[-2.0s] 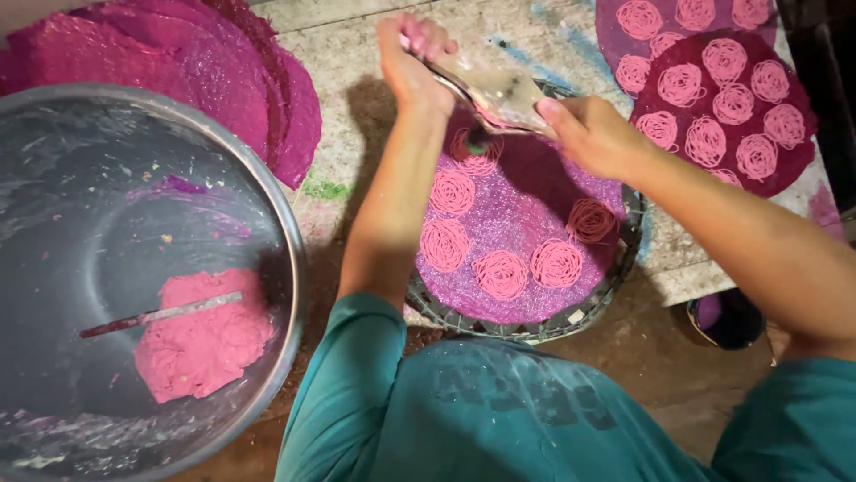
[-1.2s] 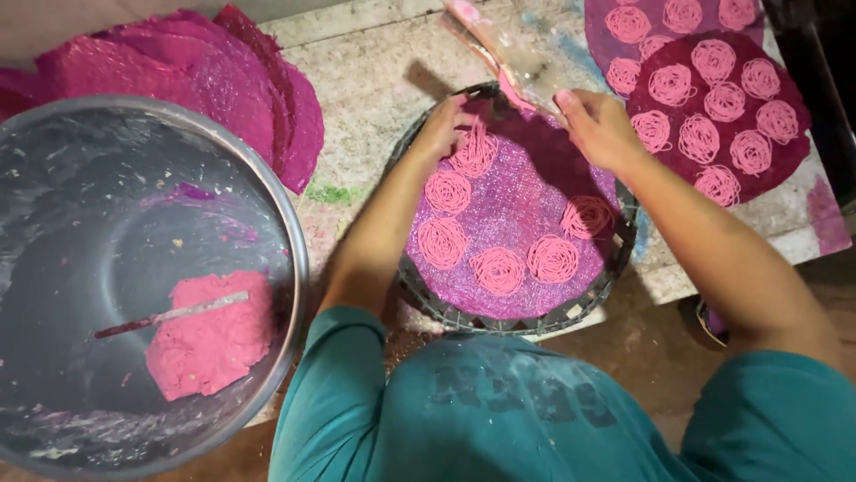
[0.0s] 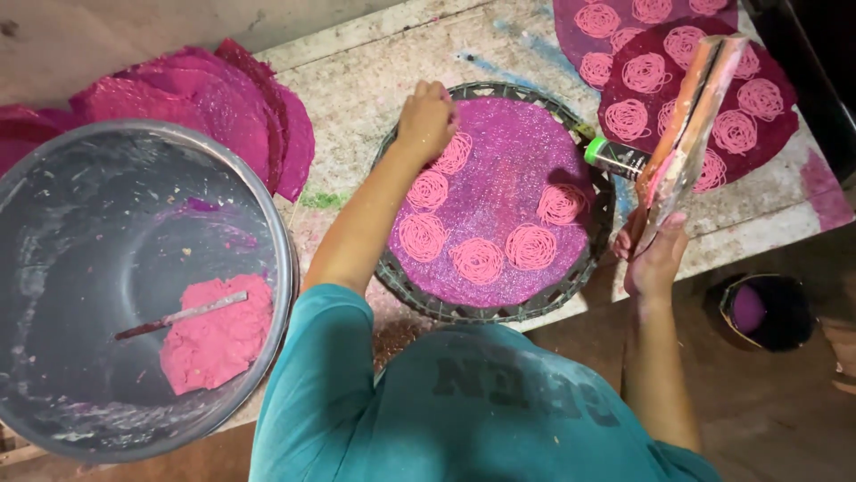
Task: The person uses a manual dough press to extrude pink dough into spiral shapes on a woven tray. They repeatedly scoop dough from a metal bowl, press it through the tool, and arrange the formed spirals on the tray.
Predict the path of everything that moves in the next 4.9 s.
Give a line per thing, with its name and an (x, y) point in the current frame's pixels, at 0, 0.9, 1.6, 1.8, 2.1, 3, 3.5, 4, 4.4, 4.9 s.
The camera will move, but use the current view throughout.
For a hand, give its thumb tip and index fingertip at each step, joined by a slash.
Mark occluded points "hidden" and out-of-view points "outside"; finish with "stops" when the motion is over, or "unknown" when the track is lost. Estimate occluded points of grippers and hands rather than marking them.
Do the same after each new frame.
wooden dough press: (671, 154) (673, 170) outside outside (42, 447) outside outside (14, 432) outside outside
dark round woven tray with purple liner: (492, 202) (495, 207) (483, 186) stops
thin flat spatula stick: (182, 315) (182, 315) (182, 315) (182, 315) hidden hidden hidden (29, 396) outside outside
left hand: (452, 126)/(452, 121) (469, 157)/(482, 107) outside/(329, 443) (131, 478)/(139, 464) outside/(47, 475) outside outside (49, 440)/outside (39, 446)/outside outside
right hand: (687, 217)/(636, 216) (672, 252)/(647, 239) outside/(358, 439) outside/(238, 452) (47, 346)/(10, 348) (190, 371)/(197, 365) (146, 441)/(160, 420) (59, 397)/(73, 376) outside outside

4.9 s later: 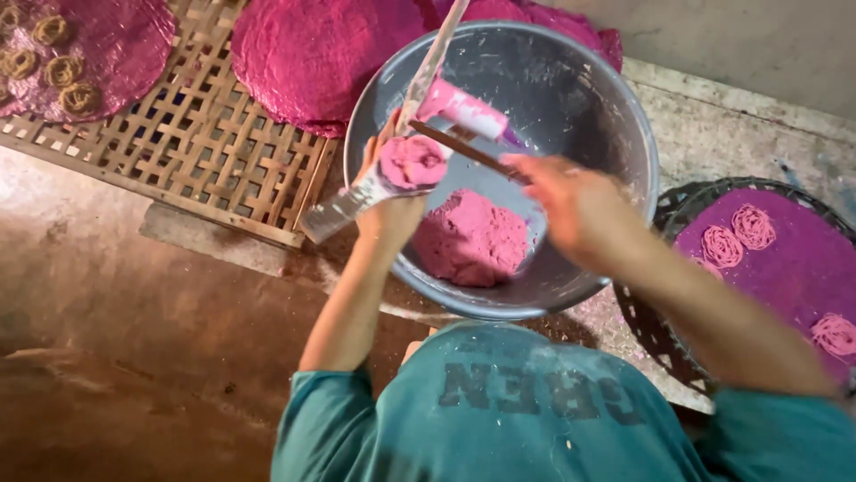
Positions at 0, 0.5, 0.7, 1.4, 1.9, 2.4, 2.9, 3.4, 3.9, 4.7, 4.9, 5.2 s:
wooden dough press: (416, 150) (427, 125) (415, 125) (421, 166) (446, 179) (441, 177) (404, 125) (397, 95) (774, 272) outside outside outside
dark round woven tray with purple liner: (769, 281) (769, 281) (769, 281) (769, 281) (769, 281) (769, 281) (769, 281) (769, 281) (769, 281) (769, 281) (749, 250) (735, 260)
thin flat spatula stick: (495, 163) (495, 167) (478, 191) (564, 161) (556, 165) (552, 183) (466, 207) (476, 207) (455, 151) stops
left hand: (437, 172)/(411, 119) (436, 143)/(419, 112) (432, 141)/(406, 95) (446, 191)/(449, 156) (468, 213)/(466, 158) (455, 194)/(450, 158) (422, 139)/(409, 103) (420, 137)/(410, 118) (698, 309)/(702, 276) (717, 278)/(722, 225) (665, 273)/(649, 230) (665, 198)/(672, 170)
right hand: (535, 191)/(505, 153) (503, 184)/(497, 155) (502, 207)/(488, 176) (563, 171)/(565, 166) (506, 187)/(502, 175) (508, 199)/(501, 182) (491, 213)/(473, 183) (521, 227)/(503, 201) outside outside/(850, 336) outside outside

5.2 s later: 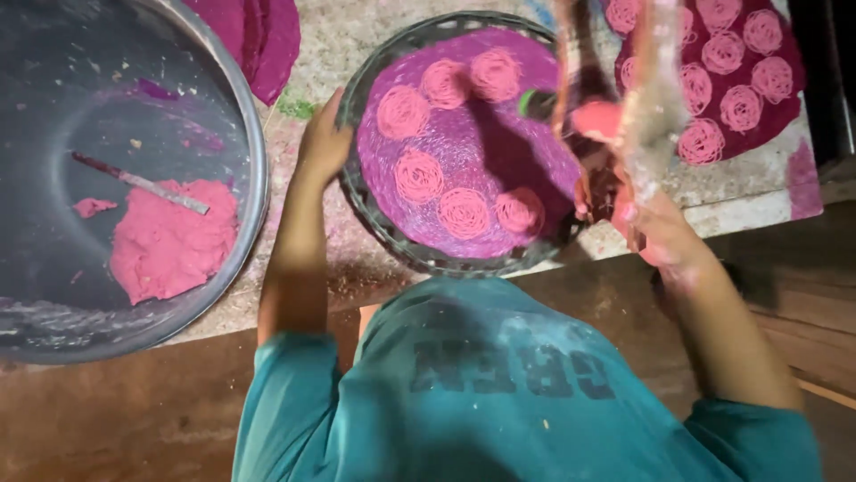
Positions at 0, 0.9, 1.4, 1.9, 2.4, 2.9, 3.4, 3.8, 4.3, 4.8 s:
wooden dough press: (613, 118) (509, 115) (511, 100) (520, 90) (532, 79) (546, 124) (543, 104) (558, 104) (572, 100) (577, 89)
left hand: (349, 126)/(341, 88) (402, 22)/(419, 23) (394, 2)/(420, 15) outside/(436, 8) (460, 119)/(463, 92) (441, 21)/(483, 26) (453, 17)/(472, 36) (464, 16)/(484, 38) (485, 18)/(503, 30) (500, 98)/(506, 104)
right hand: (630, 208)/(588, 154) (561, 138)/(555, 188) (567, 126)/(563, 177) (572, 124)/(567, 165) (576, 119)/(559, 148) (606, 141)/(577, 187) (595, 132)/(591, 169) (609, 125)/(606, 166) (620, 124)/(616, 160) (622, 119)/(611, 153)

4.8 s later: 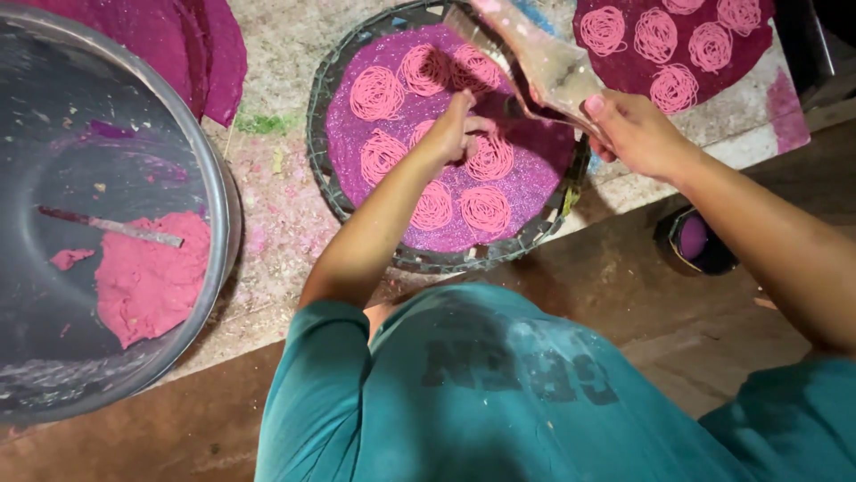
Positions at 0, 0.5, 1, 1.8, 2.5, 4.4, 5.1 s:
wooden dough press: (542, 74) (546, 78) (533, 63) (549, 78) (587, 31) outside outside
thin flat spatula stick: (111, 226) (111, 226) (111, 226) (111, 226) (111, 226) (111, 226) (75, 203)
left hand: (464, 93)/(473, 96) outside outside/(448, 0) outside/(464, 16) (501, 58)/(504, 57) outside outside
right hand: (593, 99)/(589, 134) (602, 86)/(596, 138) (583, 74)/(590, 115) (599, 84)/(605, 129) (637, 63)/(618, 100) unknown

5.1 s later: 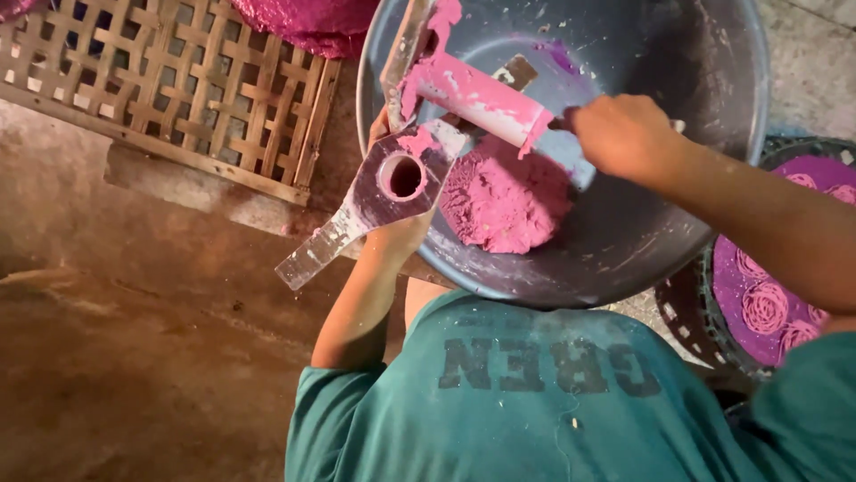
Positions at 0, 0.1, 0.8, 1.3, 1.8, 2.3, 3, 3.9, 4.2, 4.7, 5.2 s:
wooden dough press: (412, 150) (411, 152) (403, 135) (489, 173) (460, 119) (466, 104) (457, 145) (451, 102) (575, 163) (744, 178) (707, 209)
thin flat spatula stick: (588, 125) (573, 136) (529, 215) (614, 180) (577, 153) (537, 173) (610, 151) (547, 196) stops
left hand: (448, 166)/(404, 113) (448, 165)/(405, 111) (435, 154)/(393, 98) (502, 210)/(506, 110) (479, 152)/(455, 96) (460, 128)/(451, 77) (486, 179)/(482, 108) (476, 151)/(472, 137) (592, 177)/(591, 136) (749, 211)/(762, 155) (664, 268)/(677, 232)
right hand: (588, 137)/(565, 130) (586, 152)/(568, 150) (532, 240)/(529, 230) (644, 199)/(631, 182) (629, 199)/(608, 156) (548, 193)/(541, 154) (633, 172)/(619, 171) (597, 220)/(569, 176) (611, 255)/(600, 193) (832, 289)/outside (829, 185)/outside

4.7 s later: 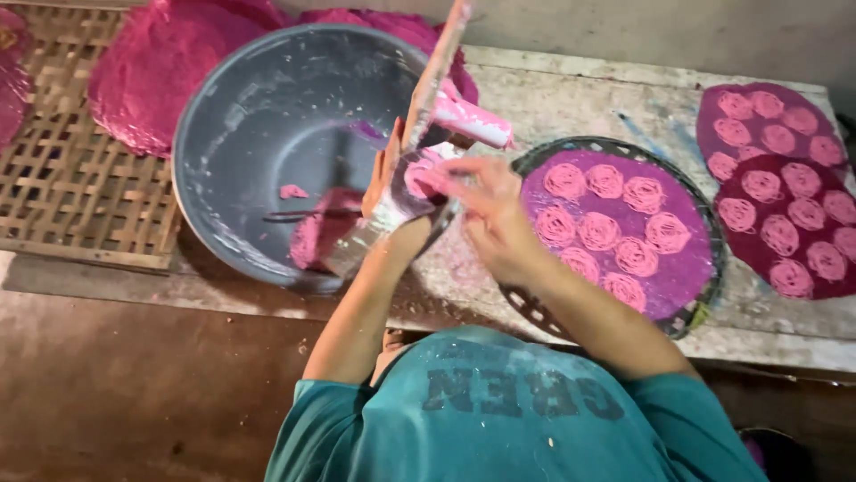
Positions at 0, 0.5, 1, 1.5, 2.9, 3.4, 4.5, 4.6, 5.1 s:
wooden dough press: (417, 163) (391, 191) (215, 190) (231, 245) (654, 344) (618, 284) (630, 274) (632, 275) (609, 265)
left hand: (439, 185)/(415, 145) (405, 247)/(406, 217) (252, 234)/(245, 217) (245, 298)/(238, 247) (637, 372)/(653, 347) (574, 305)/(585, 269) (559, 180)/(614, 179) (565, 184)/(612, 181) (548, 183)/(561, 192)
right hand: (481, 216)/(444, 168) (444, 149)/(417, 112) (291, 187)/(261, 179) (302, 173)/(283, 171) (704, 376)/(735, 341) (659, 400)/(613, 317) (693, 316)/(627, 313) (688, 311)/(630, 319) (651, 300)/(639, 345)

